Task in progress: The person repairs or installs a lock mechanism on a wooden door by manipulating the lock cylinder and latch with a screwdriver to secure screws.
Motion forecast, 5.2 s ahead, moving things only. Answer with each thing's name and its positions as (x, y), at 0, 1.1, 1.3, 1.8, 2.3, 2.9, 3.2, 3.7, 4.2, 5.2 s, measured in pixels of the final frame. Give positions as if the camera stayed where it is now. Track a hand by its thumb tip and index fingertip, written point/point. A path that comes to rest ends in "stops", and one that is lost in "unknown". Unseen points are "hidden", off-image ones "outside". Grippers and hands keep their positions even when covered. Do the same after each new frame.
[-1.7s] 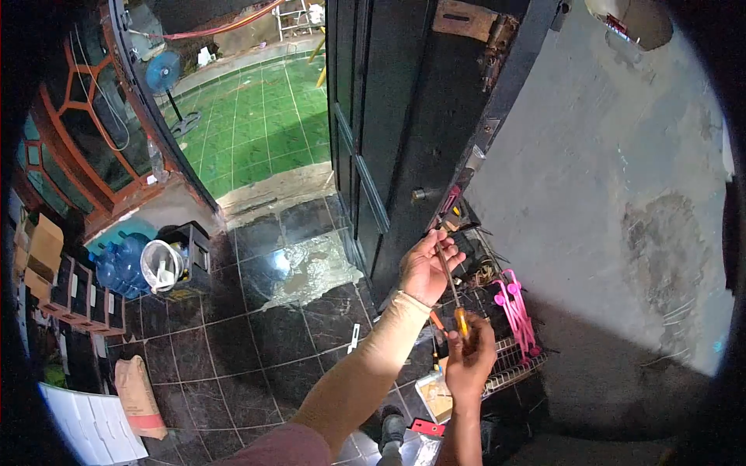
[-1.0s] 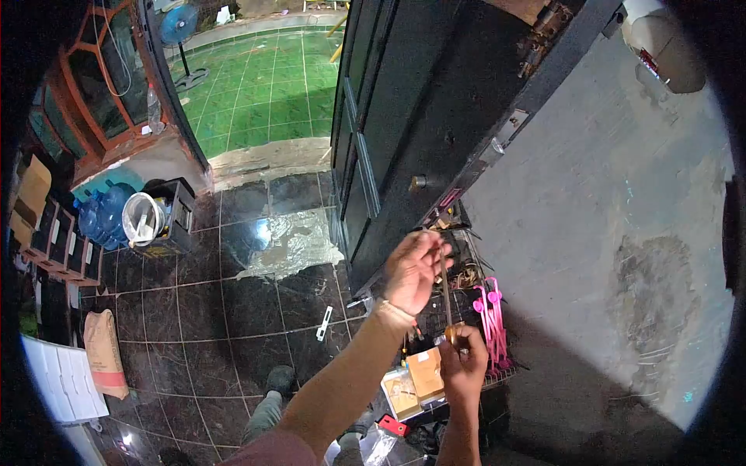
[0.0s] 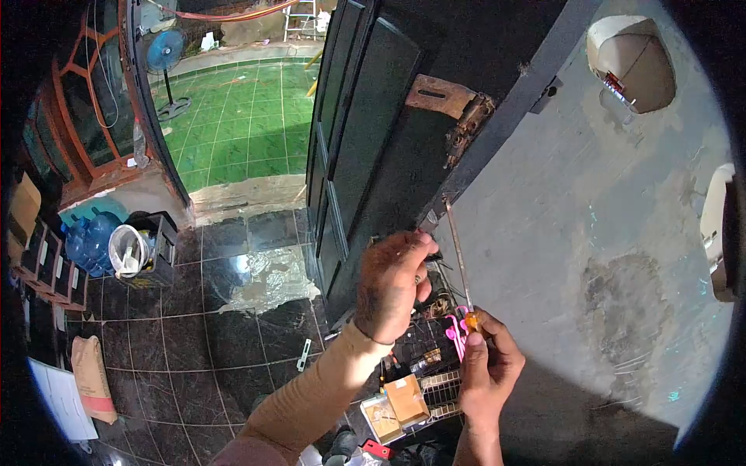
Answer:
screwdriver with amber handle: (467, 297) (487, 287) (486, 297) (482, 304) (480, 304) (480, 306) (480, 305) (484, 303) (492, 298) (498, 305)
left hand: (430, 237)/(434, 244) (448, 223)/(452, 217) (450, 219)/(454, 218) (459, 223)/(473, 235) (461, 240)/(474, 251) (446, 226)/(459, 233) (450, 224)/(462, 229) (438, 207)/(449, 208) (433, 205)/(449, 202) (440, 204)/(449, 203)
right hand: (472, 335)/(473, 317) (505, 340)/(508, 310) (513, 325)/(484, 320) (520, 329)/(486, 336) (513, 342)/(491, 343) (507, 355)/(480, 354) (501, 350)/(504, 333) (491, 344)/(499, 338) (490, 354)/(515, 339) (499, 354)/(518, 331)

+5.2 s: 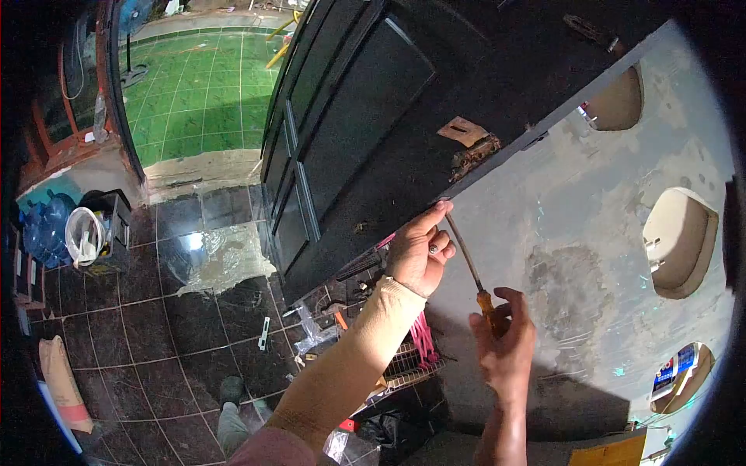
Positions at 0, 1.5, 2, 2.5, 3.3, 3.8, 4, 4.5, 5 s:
screwdriver with amber handle: (479, 284) (493, 351) (480, 355) (468, 367) (471, 367) (420, 364) (340, 364) (317, 367) (362, 339)
left hand: (439, 206)/(444, 205) (445, 203)/(450, 208) (443, 204)/(444, 208) (443, 203)/(450, 206) (437, 205)/(448, 209) (347, 330)/(348, 337) (286, 356)/(286, 356) (280, 349)/(282, 350) (317, 299)/(306, 282)
right hand: (482, 320)/(494, 304) (477, 386)/(488, 383) (464, 394)/(476, 389) (451, 403)/(463, 396) (453, 401)/(462, 394) (406, 384)/(410, 377) (336, 377)/(337, 375) (313, 374)/(314, 375) (355, 361)/(357, 352)

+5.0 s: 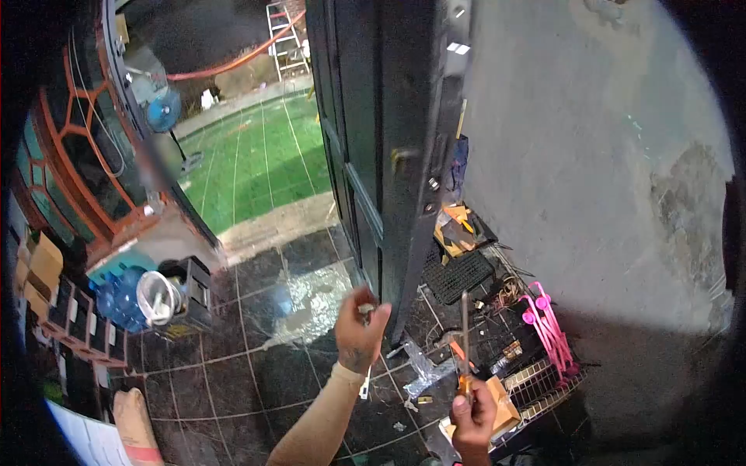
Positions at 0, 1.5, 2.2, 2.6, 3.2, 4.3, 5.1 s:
screwdriver with amber handle: (465, 361) (490, 267) (497, 267) (495, 261) (495, 269) (487, 262) (477, 267)
black wooden door: (375, 116) (378, 91) (385, 100) (381, 103) (375, 103) (371, 101) (368, 104)
metal lock cylinder: (402, 157) (397, 155) (404, 154) (401, 152) (393, 151) (389, 153) (386, 158)
left hand: (388, 312)/(369, 290) (414, 194)/(391, 159) (408, 155)/(391, 170) (409, 154)/(390, 165) (401, 152)/(382, 164) (399, 154)/(379, 166) (393, 161)/(379, 164)
right hand: (455, 397)/(459, 383) (528, 288)/(501, 282) (514, 301)/(516, 272) (519, 289)/(510, 274) (520, 303)/(510, 281) (529, 281)/(505, 280) (505, 292)/(496, 276)

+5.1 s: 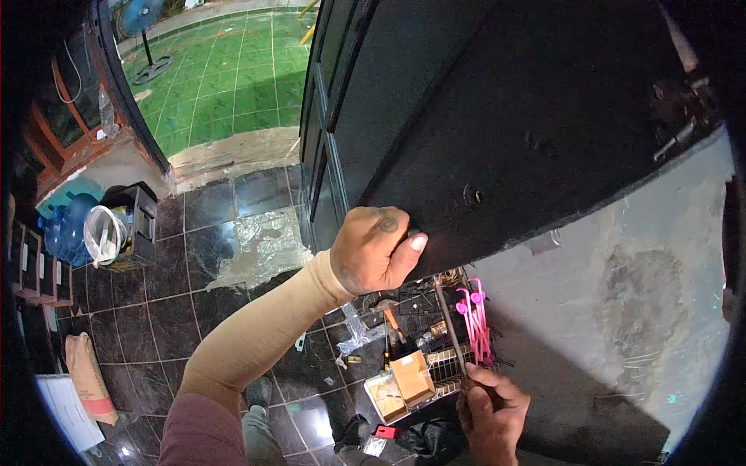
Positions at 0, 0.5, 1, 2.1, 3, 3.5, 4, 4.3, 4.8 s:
screwdriver with amber handle: (459, 355) (469, 362) (455, 355) (460, 357) (432, 369) (439, 369) (425, 371) (447, 367) (472, 364)
black wooden door: (399, 116) (413, 116) (392, 118) (398, 117) (375, 106) (368, 118) (358, 116) (384, 113) (422, 111)
left hand: (421, 241)/(403, 235) (424, 236)/(403, 237) (417, 236)/(396, 240) (414, 230)/(396, 240) (398, 238)/(382, 232) (400, 241)/(385, 232) (389, 236)/(367, 243) (412, 238)/(401, 228) (432, 239)/(418, 230)
right hand: (474, 386)/(471, 367) (492, 401)/(471, 364) (468, 392)/(470, 367) (466, 395)/(472, 369) (433, 411)/(440, 382) (434, 404)/(433, 383) (444, 408)/(431, 381) (476, 401)/(452, 367) (472, 395)/(485, 362)

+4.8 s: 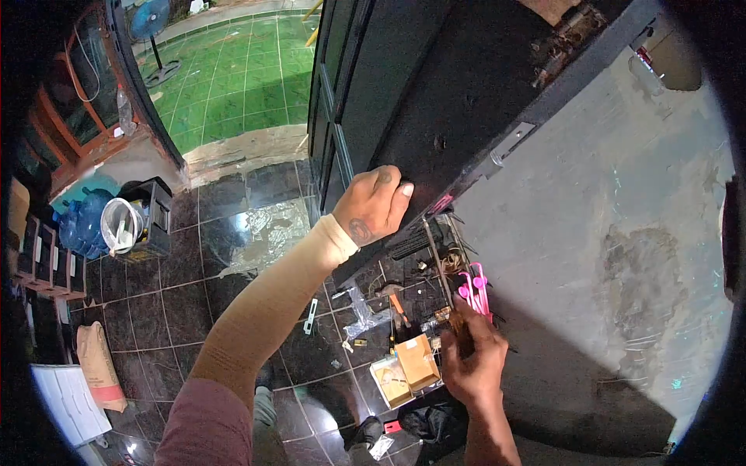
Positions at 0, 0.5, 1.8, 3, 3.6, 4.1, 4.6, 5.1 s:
screwdriver with amber handle: (450, 301) (446, 296) (446, 219) (443, 217) (444, 216) (452, 213) (462, 249) (470, 285)
black wooden door: (394, 93) (390, 98) (403, 113) stops
right hand: (452, 332)/(461, 299) (456, 332)/(461, 299) (417, 227)/(427, 225) (428, 216)/(429, 215) (428, 218)/(427, 218) (441, 214)/(436, 210) (444, 191)/(439, 187) (458, 313)/(471, 293)

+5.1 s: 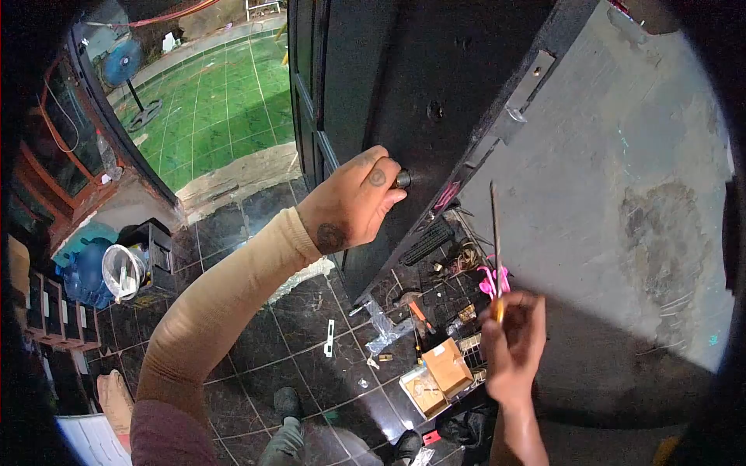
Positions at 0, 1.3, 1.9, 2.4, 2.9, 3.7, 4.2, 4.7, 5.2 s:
screwdriver with amber handle: (499, 285) (468, 305) (473, 303) (474, 301) (489, 301) (474, 311) (437, 319) (413, 328) hidden
black wooden door: (375, 93) (372, 89) (375, 87) (367, 81) (362, 80) (350, 72) (305, 95) (286, 111) (293, 123)
metal lock cylinder: (401, 179) (401, 179) (401, 180) (400, 181) (413, 184) (389, 184) (349, 190) (322, 194) (311, 207)
left hand: (395, 197)/(396, 175) (395, 198)/(398, 173) (394, 200)/(399, 173) (391, 200)/(395, 174) (401, 203)/(394, 176) (381, 197)/(378, 173) (347, 190)/(339, 179) (321, 192)/(312, 183) (317, 250)/(360, 244)
right hand: (489, 321)/(501, 295) (478, 345)/(485, 319) (483, 340)/(488, 315) (488, 346)/(490, 313) (507, 338)/(505, 318) (484, 348)/(484, 309) (439, 364)/(454, 328) (403, 375)/(416, 349) (410, 374)/(417, 347)

